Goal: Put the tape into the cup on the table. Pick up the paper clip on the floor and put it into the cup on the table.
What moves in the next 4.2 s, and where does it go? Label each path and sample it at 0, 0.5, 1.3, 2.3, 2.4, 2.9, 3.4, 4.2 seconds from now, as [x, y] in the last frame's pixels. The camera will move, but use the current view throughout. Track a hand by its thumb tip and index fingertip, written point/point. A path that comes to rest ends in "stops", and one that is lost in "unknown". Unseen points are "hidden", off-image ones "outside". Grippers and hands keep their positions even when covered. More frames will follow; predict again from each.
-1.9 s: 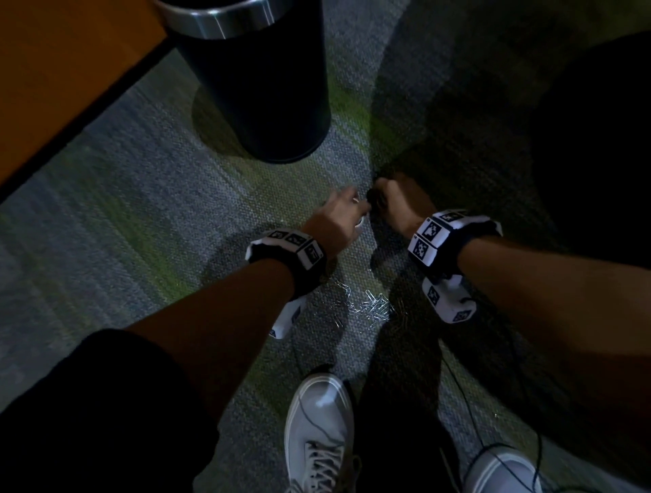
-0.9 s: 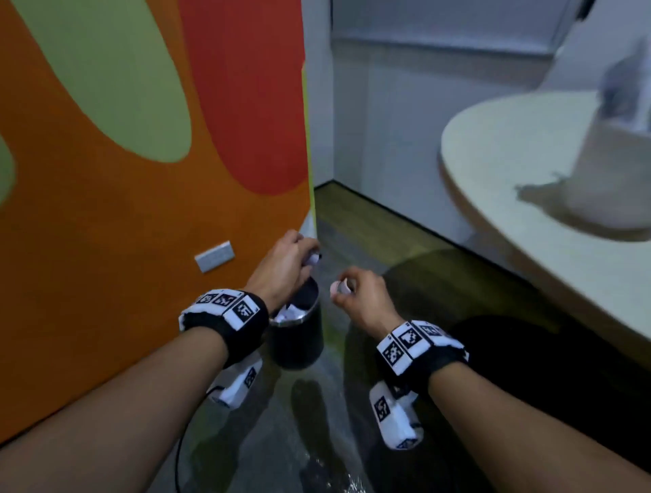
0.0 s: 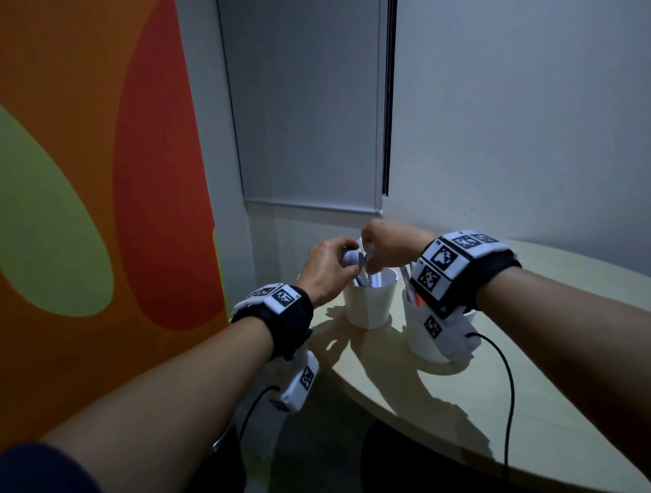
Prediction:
left hand: [358, 267]/[359, 247] [383, 282]/[370, 269] [278, 261]/[284, 256] outside outside outside outside outside
right hand: [372, 272]/[374, 257] [379, 274]/[377, 266] [290, 259]/[294, 257] outside outside outside outside outside

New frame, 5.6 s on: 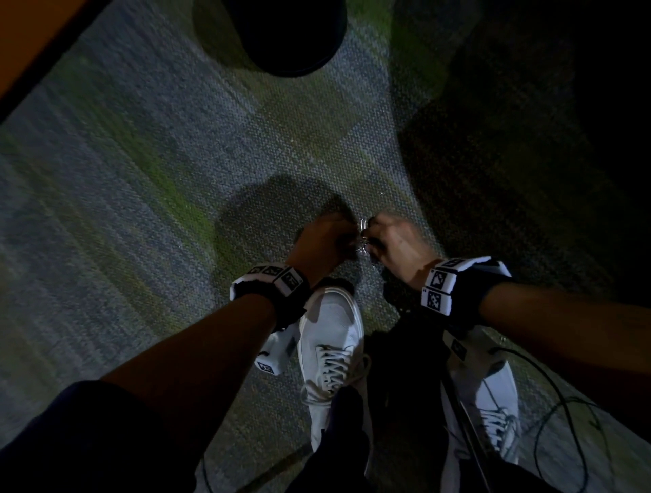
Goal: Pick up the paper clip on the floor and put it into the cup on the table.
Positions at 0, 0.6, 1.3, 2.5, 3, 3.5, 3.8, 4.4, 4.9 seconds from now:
bunch of silver paper clips: [362, 228] [339, 124] hidden hidden hidden hidden hidden hidden hidden
bunch of silver paper clips: [365, 244] [397, 157] hidden hidden hidden hidden hidden hidden hidden
left hand: [355, 247]/[355, 240] [315, 120]/[321, 118] unknown
right hand: [369, 245]/[371, 244] [396, 153]/[393, 147] unknown

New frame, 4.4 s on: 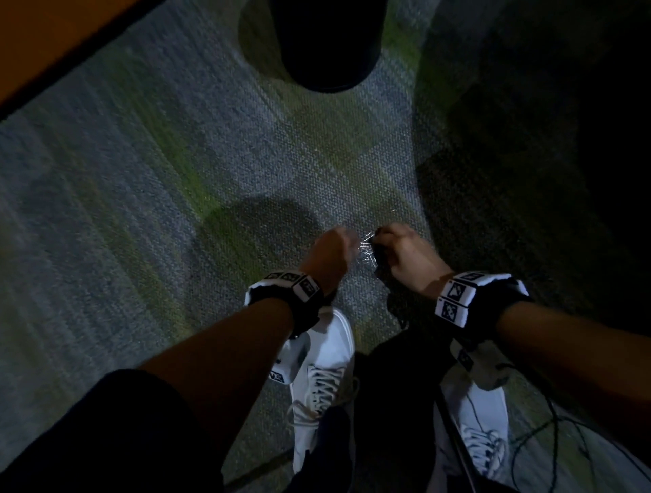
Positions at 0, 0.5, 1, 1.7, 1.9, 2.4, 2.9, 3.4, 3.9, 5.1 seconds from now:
bunch of silver paper clips: [367, 249] [367, 249] [362, 250] [367, 260] [365, 260] [365, 265] [372, 261] [377, 263] [377, 262] [372, 250]
left hand: [349, 250]/[351, 252] [337, 267]/[337, 260] [343, 241]/[342, 244] [344, 256]/[338, 257] [341, 275]/[338, 259] [351, 262]/[360, 253] [362, 275]/[364, 252] [366, 277]/[368, 249] [370, 284]/[372, 245] [367, 252]/[366, 246]
right hand: [394, 258]/[379, 237] [389, 261]/[383, 259] [387, 257]/[371, 244] [399, 247]/[385, 234] [391, 261]/[371, 252] [379, 268]/[374, 260] [385, 273]/[387, 256] [391, 273]/[393, 257] [401, 287]/[404, 262] [379, 257]/[381, 257]

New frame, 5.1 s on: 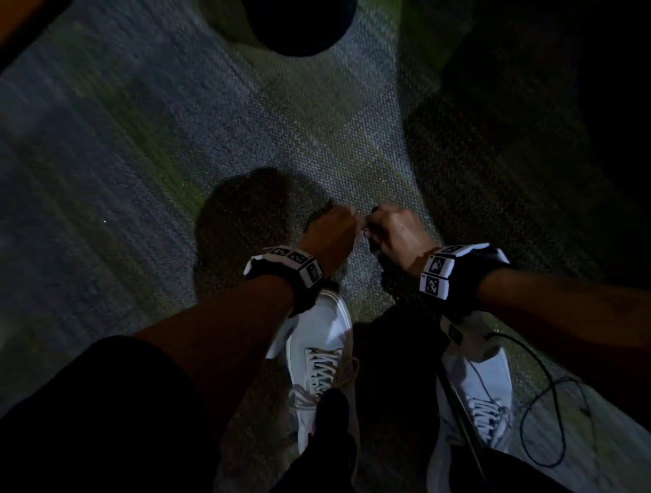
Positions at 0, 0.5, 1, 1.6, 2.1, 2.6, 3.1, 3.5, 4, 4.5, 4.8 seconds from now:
bunch of silver paper clips: [363, 227] [377, 156] hidden hidden hidden hidden hidden hidden hidden hidden hidden
few silver paper clips: hidden [366, 231] [366, 231] [366, 231] [366, 231] [366, 231] [366, 231] [366, 231] [363, 234] [376, 222] [385, 214]
left hand: [357, 228]/[357, 223] [368, 161]/[362, 165] unknown
right hand: [371, 232]/[373, 233] [383, 163]/[382, 164] unknown

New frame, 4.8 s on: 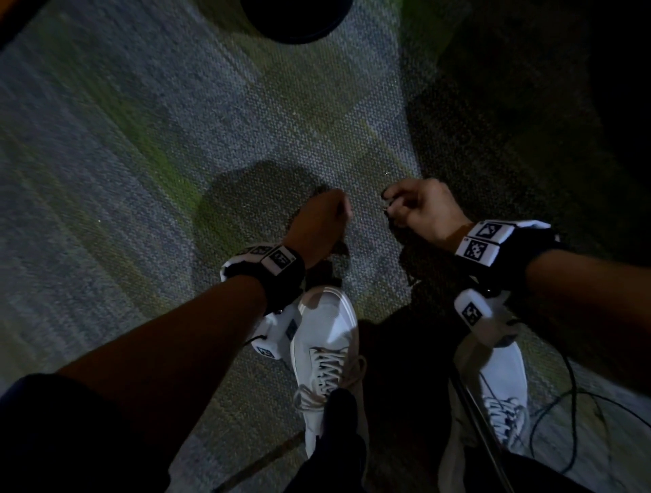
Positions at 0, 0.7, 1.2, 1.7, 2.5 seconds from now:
few silver paper clips: [390, 206] [395, 193] hidden hidden hidden
left hand: [345, 213]/[347, 218] [349, 181]/[352, 187] unknown
right hand: [402, 207]/[390, 203] [404, 190]/[399, 194] unknown

